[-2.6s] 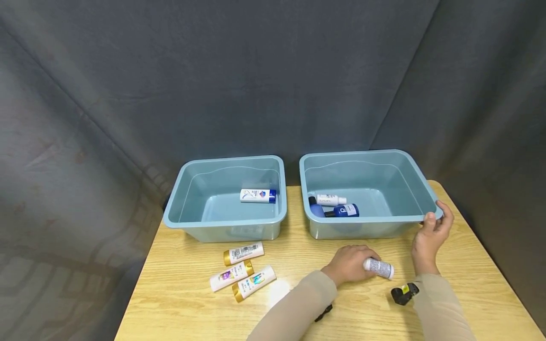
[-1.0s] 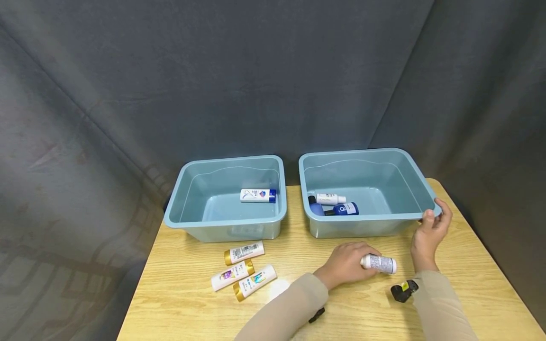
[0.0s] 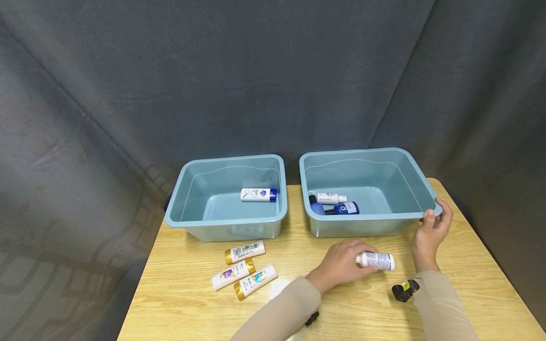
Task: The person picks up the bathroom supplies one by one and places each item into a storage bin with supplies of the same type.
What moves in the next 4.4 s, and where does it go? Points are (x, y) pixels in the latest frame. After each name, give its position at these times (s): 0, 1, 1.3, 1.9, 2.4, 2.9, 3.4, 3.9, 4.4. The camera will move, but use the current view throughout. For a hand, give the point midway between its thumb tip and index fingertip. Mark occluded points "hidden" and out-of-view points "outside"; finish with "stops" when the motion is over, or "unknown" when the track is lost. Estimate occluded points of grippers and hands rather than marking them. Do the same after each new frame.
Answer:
small white bottle with printed label: (376, 260) (388, 251) (393, 248) (400, 237) (404, 222) (399, 215) (397, 207) (392, 198) (386, 196)
left hand: (383, 265) (396, 255) (400, 252) (408, 240) (411, 227) (407, 217) (405, 208) (401, 200) (395, 197)

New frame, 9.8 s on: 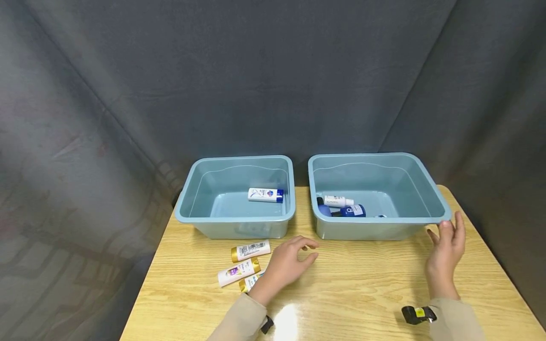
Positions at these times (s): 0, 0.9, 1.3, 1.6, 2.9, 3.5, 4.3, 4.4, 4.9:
left hand: (323, 252) (304, 251) (294, 250) (284, 249) (259, 252) (259, 259) (260, 265) stops
right hand: (461, 218) (427, 241) (407, 245) (386, 246) (327, 239) (305, 230) (297, 209) (296, 207) (293, 203)

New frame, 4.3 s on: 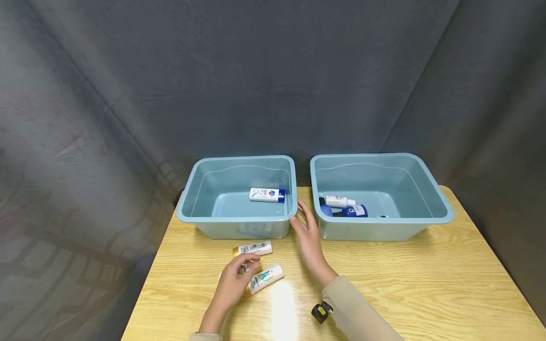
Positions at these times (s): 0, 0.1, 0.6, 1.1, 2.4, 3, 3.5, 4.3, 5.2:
left hand: (261, 265) (261, 266) (259, 267) (257, 272) (267, 282) (272, 282) (272, 286) (271, 287) (262, 274)

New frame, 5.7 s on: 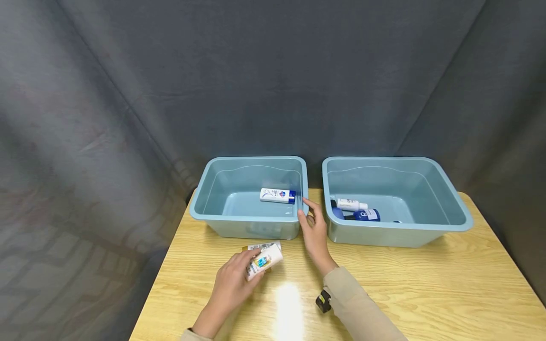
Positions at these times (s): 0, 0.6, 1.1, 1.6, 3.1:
white gold-capped bottle with turquoise label: (263, 261) (251, 246) (245, 230) (242, 217) (253, 184)
left hand: (264, 265) (250, 251) (246, 235) (243, 221) (255, 187)

